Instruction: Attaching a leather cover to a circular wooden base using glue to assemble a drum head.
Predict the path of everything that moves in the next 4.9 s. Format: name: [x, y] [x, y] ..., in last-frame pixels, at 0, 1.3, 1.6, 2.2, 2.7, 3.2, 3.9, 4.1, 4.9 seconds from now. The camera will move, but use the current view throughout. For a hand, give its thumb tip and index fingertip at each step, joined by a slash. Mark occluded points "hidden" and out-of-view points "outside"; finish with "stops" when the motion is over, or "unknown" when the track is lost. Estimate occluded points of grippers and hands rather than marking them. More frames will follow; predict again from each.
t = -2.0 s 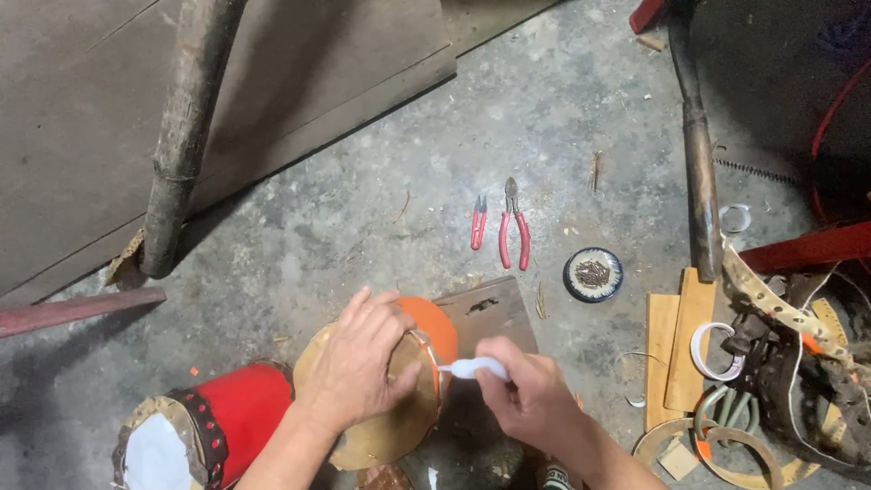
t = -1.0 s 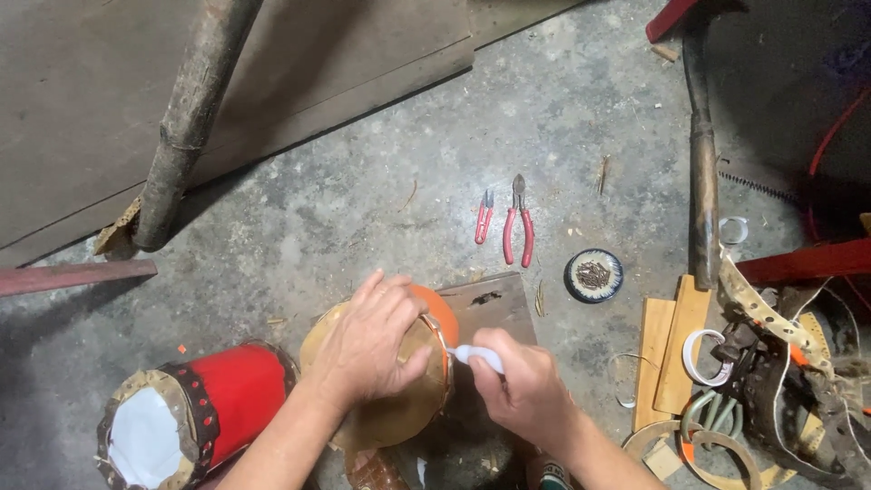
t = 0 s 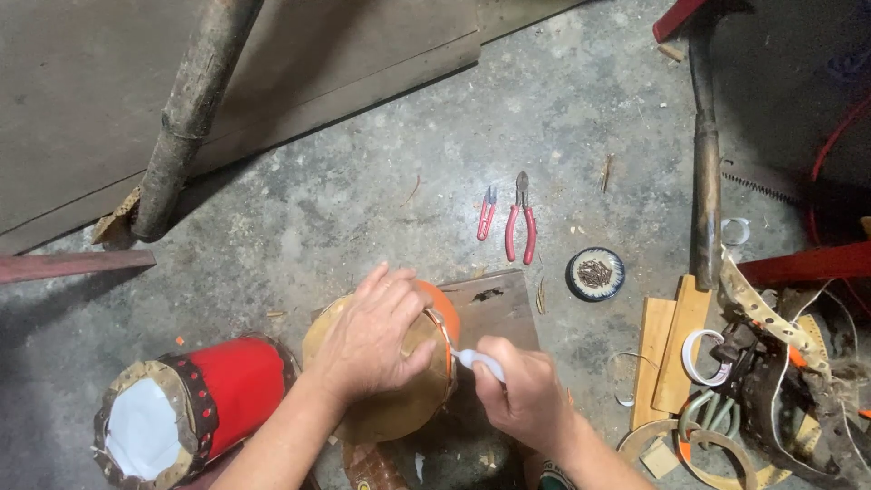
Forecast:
orange drum with tan leather head: [378, 366] [377, 366] [379, 366] [378, 365] [379, 362] [379, 357] [369, 346] stops
small white glue bottle: [480, 362] [476, 359] [474, 358] [475, 426] [468, 421] [500, 390] [485, 361] [475, 360] [470, 361]
left hand: [427, 338]/[425, 306] [428, 335]/[424, 306] [429, 336]/[424, 305] [425, 335]/[423, 305] [425, 332]/[448, 299] [427, 326]/[430, 310] [421, 308]/[416, 297] stops
right hand: [478, 365]/[476, 356] [471, 360]/[468, 354] [468, 357]/[466, 354] [469, 380]/[457, 339] [463, 376]/[452, 334] [498, 356]/[486, 322] [490, 365]/[485, 340] [479, 367]/[471, 345] [471, 359]/[465, 353]

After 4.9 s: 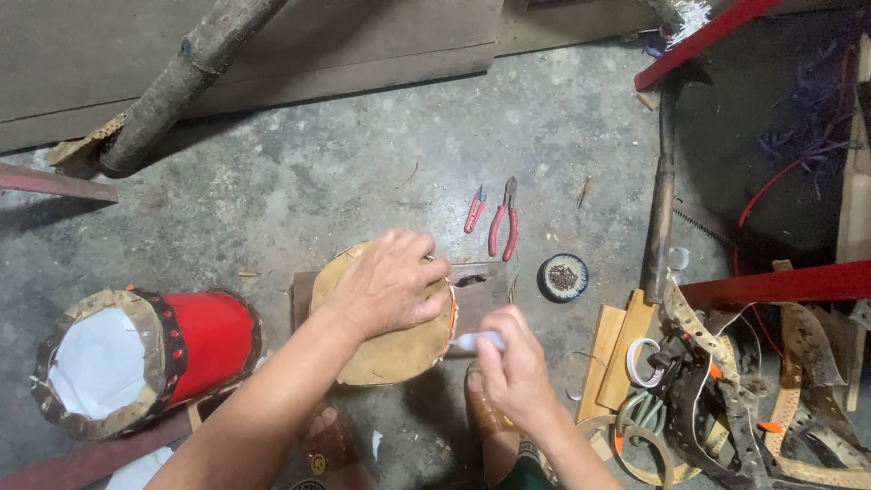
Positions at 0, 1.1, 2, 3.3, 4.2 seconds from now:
small white glue bottle: [483, 340] [488, 325] [499, 320] [505, 333] [498, 324]
right hand: [484, 339]/[479, 332] [486, 326]/[481, 321] [502, 319]/[497, 316] [503, 341]/[502, 336] [351, 431]/[335, 406]

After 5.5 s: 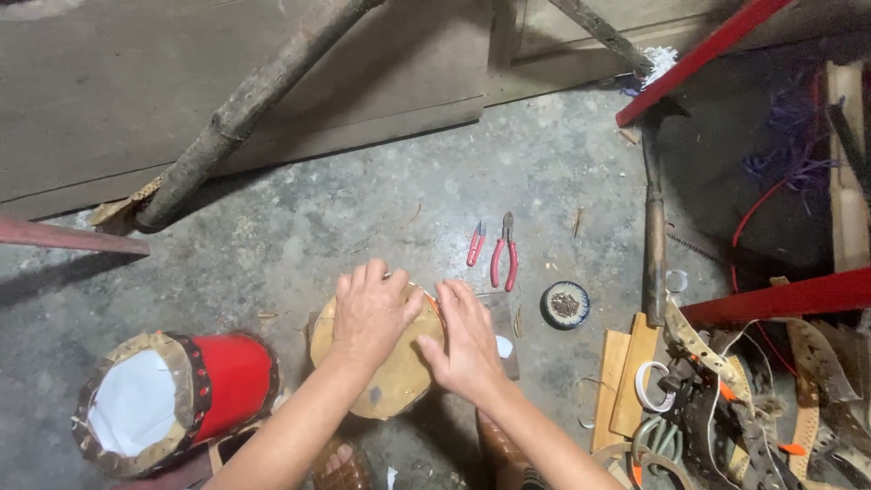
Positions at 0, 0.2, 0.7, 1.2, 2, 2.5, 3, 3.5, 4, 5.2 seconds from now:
left hand: [416, 290]/[398, 288] [385, 291]/[393, 268] [351, 262]/[360, 260] [378, 259]/[386, 259] [393, 266]/[396, 283] [382, 287]/[386, 263] [372, 304]/[385, 271] [390, 293]/[398, 282] [391, 297]/[399, 287] [382, 291]/[384, 283]
right hand: [418, 340]/[438, 286] [409, 333]/[424, 287] [410, 328]/[423, 286] [412, 326]/[423, 283] [409, 327]/[422, 282] [412, 333]/[418, 300] [415, 334]/[420, 291] [415, 327]/[416, 289] [495, 287]/[477, 259] [428, 394]/[442, 314]

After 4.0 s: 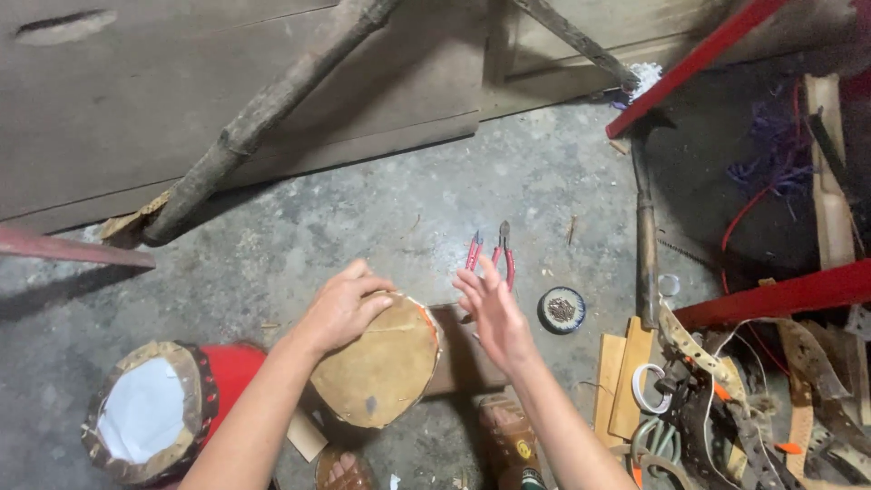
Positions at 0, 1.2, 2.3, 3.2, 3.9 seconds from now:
left hand: [389, 301]/[397, 291] [380, 296]/[383, 288] [379, 294]/[381, 289] [375, 303]/[380, 298] [373, 312]/[375, 303]
right hand: [489, 290]/[471, 264] [426, 394]/[439, 317] [444, 394]/[448, 390] [423, 301]/[406, 293] [427, 303]/[405, 296]

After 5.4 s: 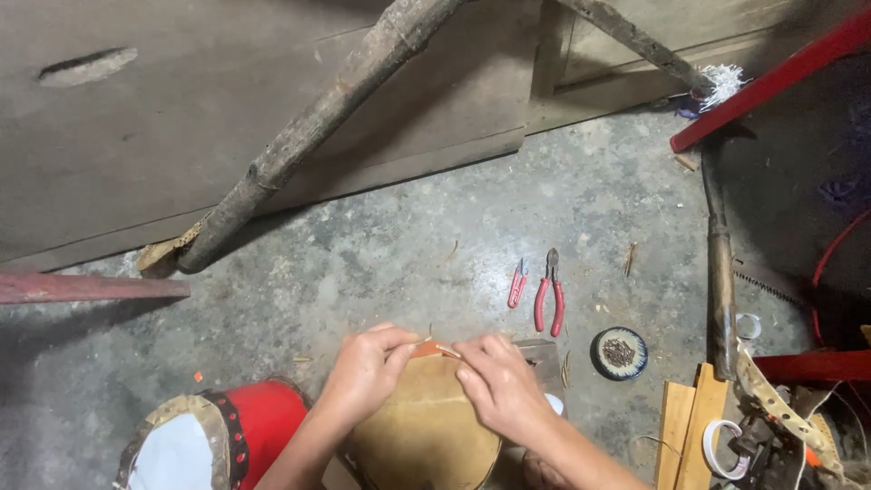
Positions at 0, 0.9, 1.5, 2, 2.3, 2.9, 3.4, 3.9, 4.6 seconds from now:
orange drum with tan leather head: [423, 427] [417, 433] [409, 424] [417, 418] [414, 419] [419, 431] [411, 435] [399, 426] [400, 426]
small white glue bottle: [553, 404] [553, 404] [553, 404] [553, 404] hidden hidden hidden [545, 409] [546, 477]
left hand: [406, 352]/[418, 346] [398, 376]/[411, 352] [394, 368]/[399, 346] [381, 371]/[382, 351] [377, 371]/[379, 354] [377, 376]/[385, 358] [379, 368]/[392, 350] [367, 370]/[383, 353] [368, 364]/[380, 354]
right hand: [464, 370]/[455, 347] [444, 367]/[435, 355] [457, 485]/[480, 392] [482, 444]/[477, 364] [501, 403]/[480, 350] [426, 359]/[408, 346] [418, 364]/[401, 354] [543, 401]/[543, 378] [549, 464]/[528, 442]

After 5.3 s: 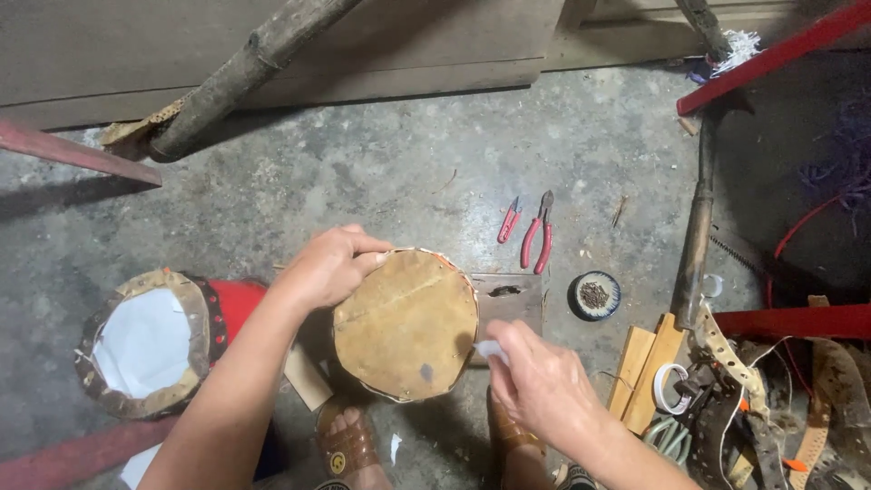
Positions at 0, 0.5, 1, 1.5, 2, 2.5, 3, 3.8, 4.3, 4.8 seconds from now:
small white glue bottle: [491, 350] [499, 358] [491, 364] [509, 354] [512, 334] [504, 336] [502, 343] [512, 341] [548, 346] [548, 346]
right hand: [499, 358]/[493, 334] [505, 357]/[495, 350] [488, 369]/[482, 358] [512, 353]/[510, 340] [508, 332]/[506, 325] [497, 331]/[497, 325] [500, 336]/[494, 336] [511, 344]/[513, 323] [500, 303]/[492, 276] [509, 307]/[503, 275]

